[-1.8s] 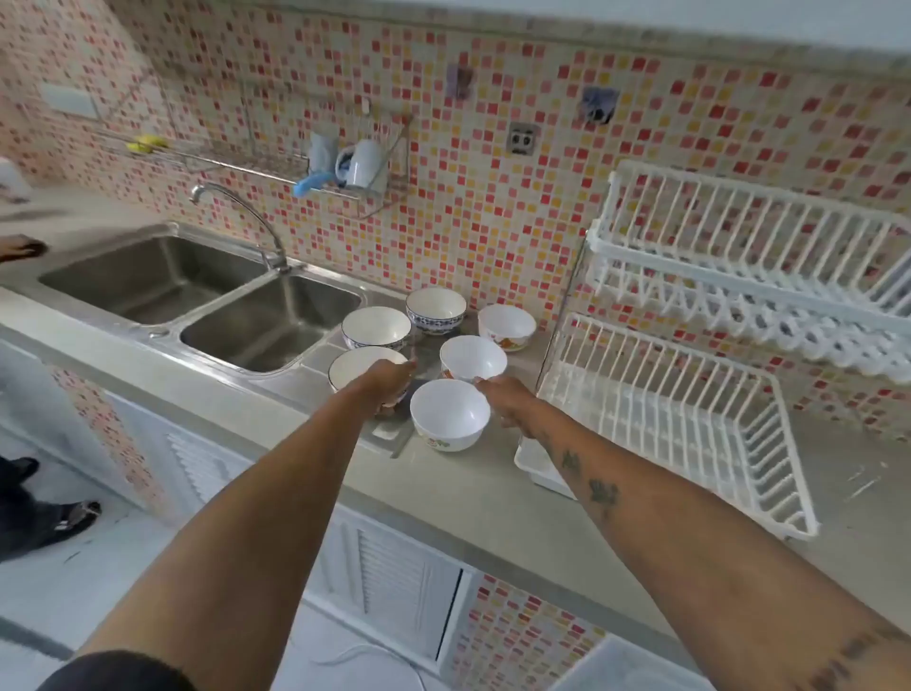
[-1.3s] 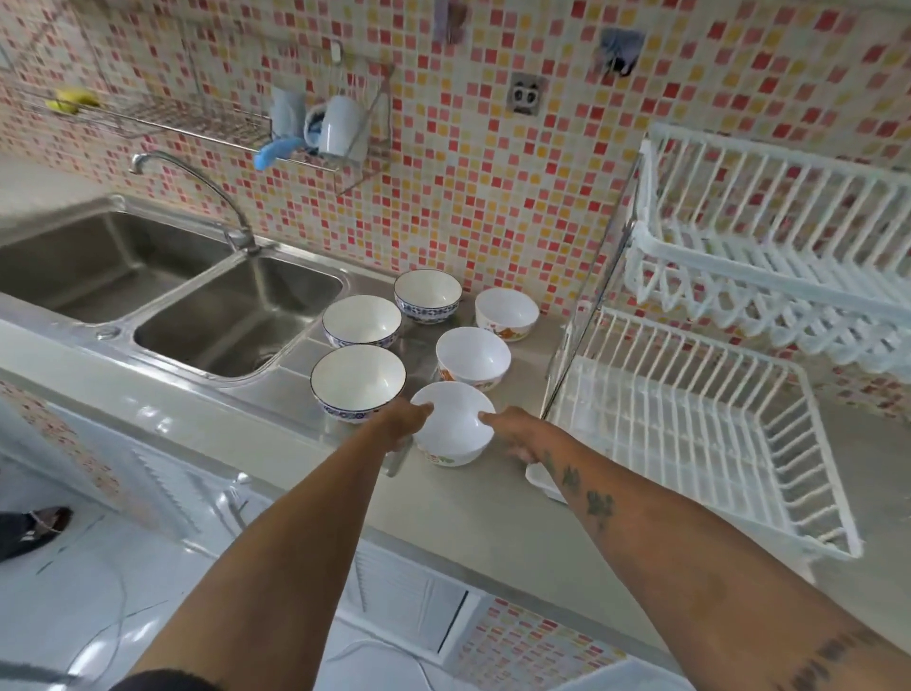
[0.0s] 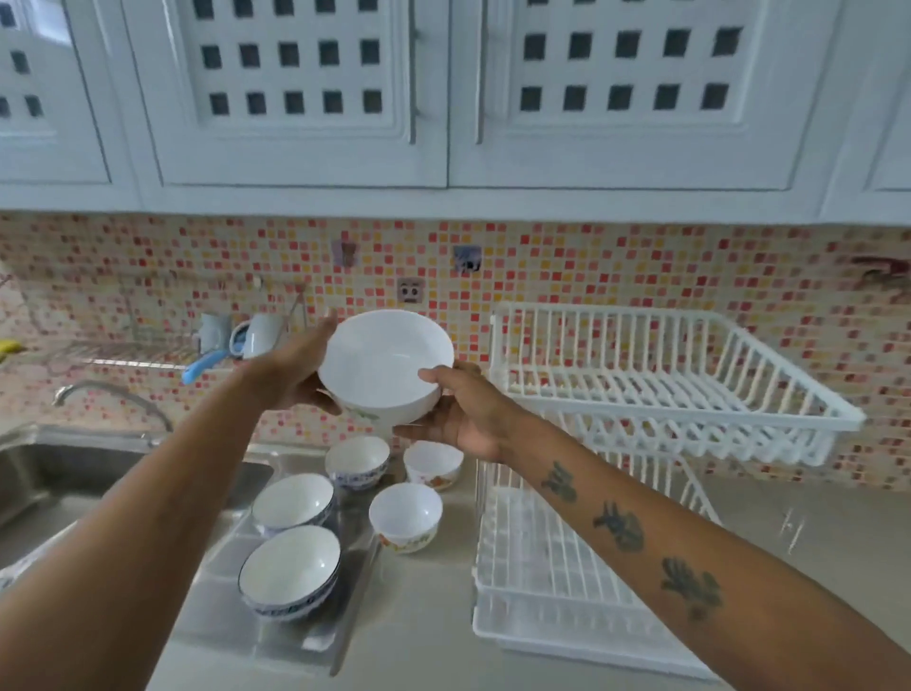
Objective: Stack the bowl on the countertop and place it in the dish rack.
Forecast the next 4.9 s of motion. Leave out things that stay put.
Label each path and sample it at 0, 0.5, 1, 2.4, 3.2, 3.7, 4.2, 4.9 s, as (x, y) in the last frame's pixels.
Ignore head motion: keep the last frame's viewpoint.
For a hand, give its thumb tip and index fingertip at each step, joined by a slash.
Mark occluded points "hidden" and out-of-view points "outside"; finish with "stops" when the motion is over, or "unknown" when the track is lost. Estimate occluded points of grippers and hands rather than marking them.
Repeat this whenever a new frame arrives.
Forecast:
white bowl with cartoon print: (386, 368) (603, 269) (698, 333) (674, 381) (676, 390) stops
left hand: (335, 309)/(365, 354) (553, 226)/(580, 248) (666, 273)/(672, 314) (690, 405)/(635, 343) (387, 335)/(374, 343) (348, 479)/(348, 488) (379, 492)/(368, 502) (374, 501)/(375, 502)
right hand: (413, 381)/(419, 366) (655, 260)/(633, 268) (741, 347)/(716, 280) (700, 375)/(702, 345) (436, 299)/(422, 292) (398, 461)/(402, 466) (418, 507)/(433, 517) (411, 520)/(422, 501)

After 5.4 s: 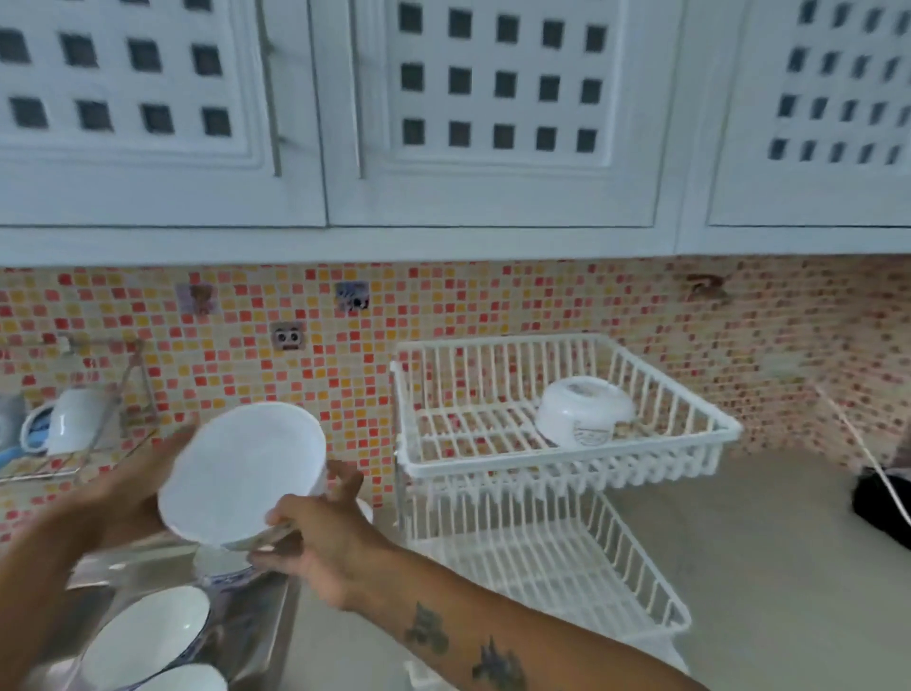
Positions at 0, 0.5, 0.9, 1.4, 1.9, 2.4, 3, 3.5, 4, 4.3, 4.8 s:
white bowl with cartoon print: (243, 474) (516, 304) (621, 321) (603, 373) (603, 402) (598, 408) (587, 397) stops
white bowl with orange print: (363, 510) (363, 510) (363, 510) (363, 510) (363, 510) (363, 510) (363, 510) (363, 510) (363, 510) (363, 510) (329, 523)
right hand: (269, 522)/(305, 464) (603, 253)/(563, 274) (643, 300)/(632, 291) (615, 388)/(619, 322) (619, 419)/(618, 355) (619, 432)/(609, 359) (620, 416)/(613, 358) (606, 383)/(604, 332) (310, 525)/(296, 538) (272, 549)/(287, 547) (331, 535)/(353, 532)

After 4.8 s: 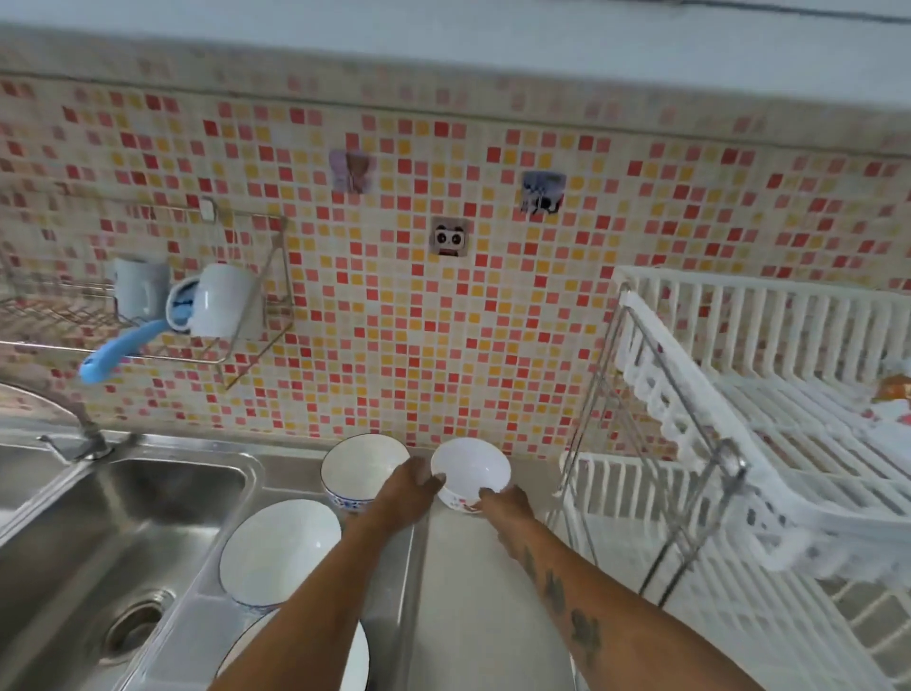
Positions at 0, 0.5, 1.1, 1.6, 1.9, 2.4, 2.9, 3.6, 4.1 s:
white bowl with orange print: (470, 473) (467, 473) (448, 492) (500, 265) outside outside outside outside outside
left hand: (434, 481)/(427, 480) (448, 481)/(432, 468) (417, 506)/(411, 491) unknown
right hand: (478, 492)/(497, 490) (477, 491)/(489, 485) (474, 524)/(472, 504) (559, 371)/(611, 309) outside outside outside outside outside

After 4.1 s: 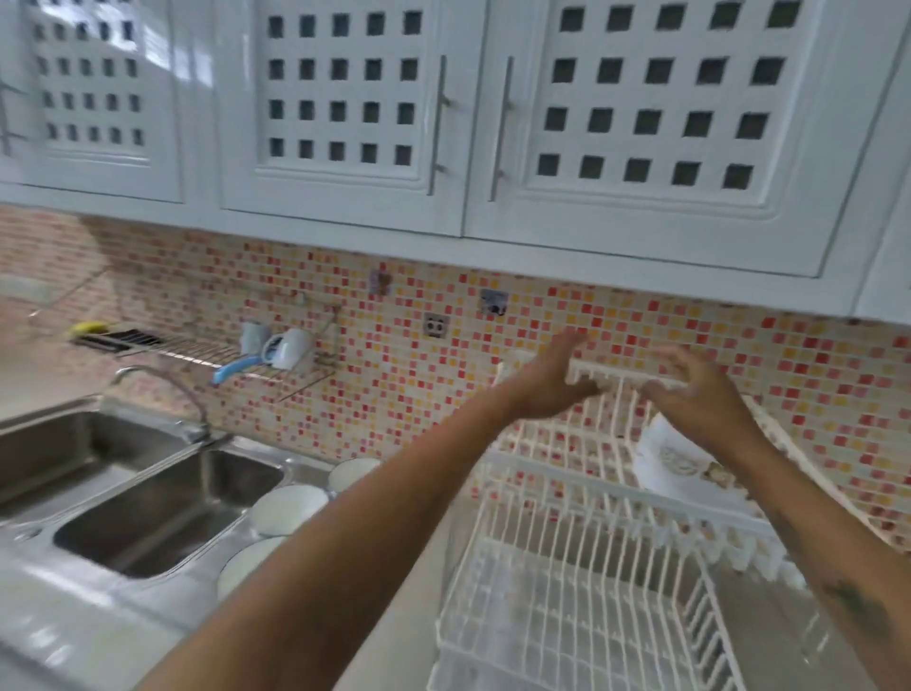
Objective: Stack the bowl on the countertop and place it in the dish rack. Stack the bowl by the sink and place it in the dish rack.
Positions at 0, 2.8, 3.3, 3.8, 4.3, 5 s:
bowl with blue geometric band: (249, 567) (485, 317) (556, 407) (565, 438) (560, 444) (553, 439)
left hand: (602, 383)/(583, 333) (406, 311)/(444, 294) (528, 413)/(569, 358) (536, 456)/(577, 390) (538, 462)/(563, 411) (555, 445)/(553, 381)
right hand: (635, 378)/(647, 346) (519, 340)/(516, 291) (608, 433)/(585, 385) (587, 472)/(575, 404) (568, 473)/(569, 411) (562, 431)/(575, 400)

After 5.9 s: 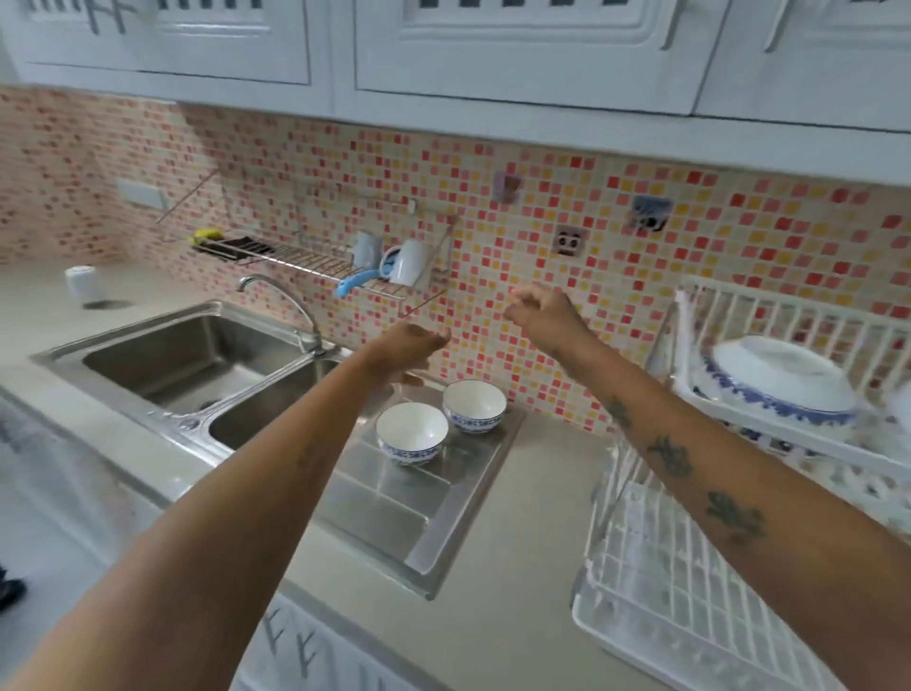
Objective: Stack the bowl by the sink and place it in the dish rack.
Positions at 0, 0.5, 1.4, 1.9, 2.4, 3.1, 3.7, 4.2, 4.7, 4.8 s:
bowl with blue floral pattern: (411, 433) (399, 424) (409, 426) (447, 316) (750, 203) outside (857, 305) (815, 353) (796, 378) (799, 379)
left hand: (448, 336)/(441, 347) (369, 408)/(366, 424) (375, 432)/(384, 420) (418, 309)/(425, 309) (659, 137)/(697, 189) (906, 213)/(894, 205) (774, 361)/(843, 253) (739, 390)/(812, 301) (727, 397)/(798, 325) (730, 396)/(801, 326)
right hand: (505, 306)/(513, 295) (425, 418)/(435, 421) (438, 439)/(441, 420) (487, 337)/(498, 310) (831, 259)/(841, 179) outside (904, 342)/(901, 262) (851, 383)/(855, 323) (841, 385)/(832, 332) (844, 389)/(837, 334)

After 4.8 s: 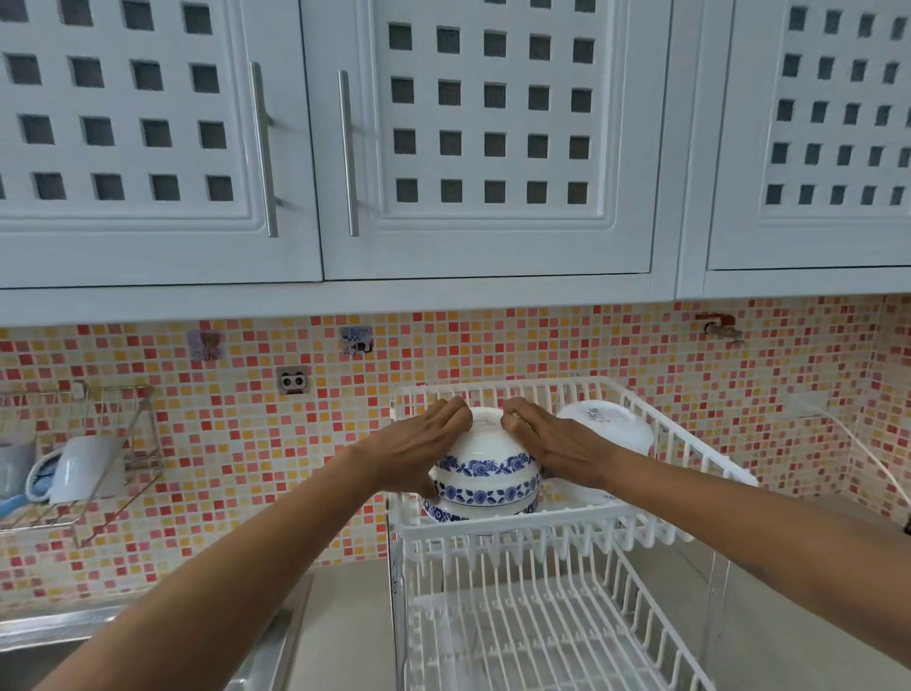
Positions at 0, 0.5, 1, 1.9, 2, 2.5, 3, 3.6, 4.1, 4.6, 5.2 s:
small blue-patterned bowl: (245, 608) (245, 608) (245, 608) (245, 608) (245, 608) (245, 608) (244, 608) (254, 612) (215, 558) (322, 348) (478, 346)
left hand: (446, 498)/(470, 419) (447, 505)/(462, 425) (482, 422)/(440, 433) (442, 397)/(416, 405) (394, 386)/(384, 393) (150, 513)/(147, 526) (182, 593)/(179, 610) (192, 634)/(203, 615) (157, 550)/(174, 556) (172, 288)/(264, 309) (457, 288)/(468, 289)
right hand: (517, 452)/(495, 414) (531, 481)/(503, 433) (492, 420)/(502, 411) (462, 376)/(468, 368) (417, 363)/(414, 360) (199, 476)/(228, 474) (249, 575)/(270, 572) (264, 609)/(268, 583) (230, 555)/(238, 513) (339, 328)/(331, 336) (550, 378)/(500, 320)

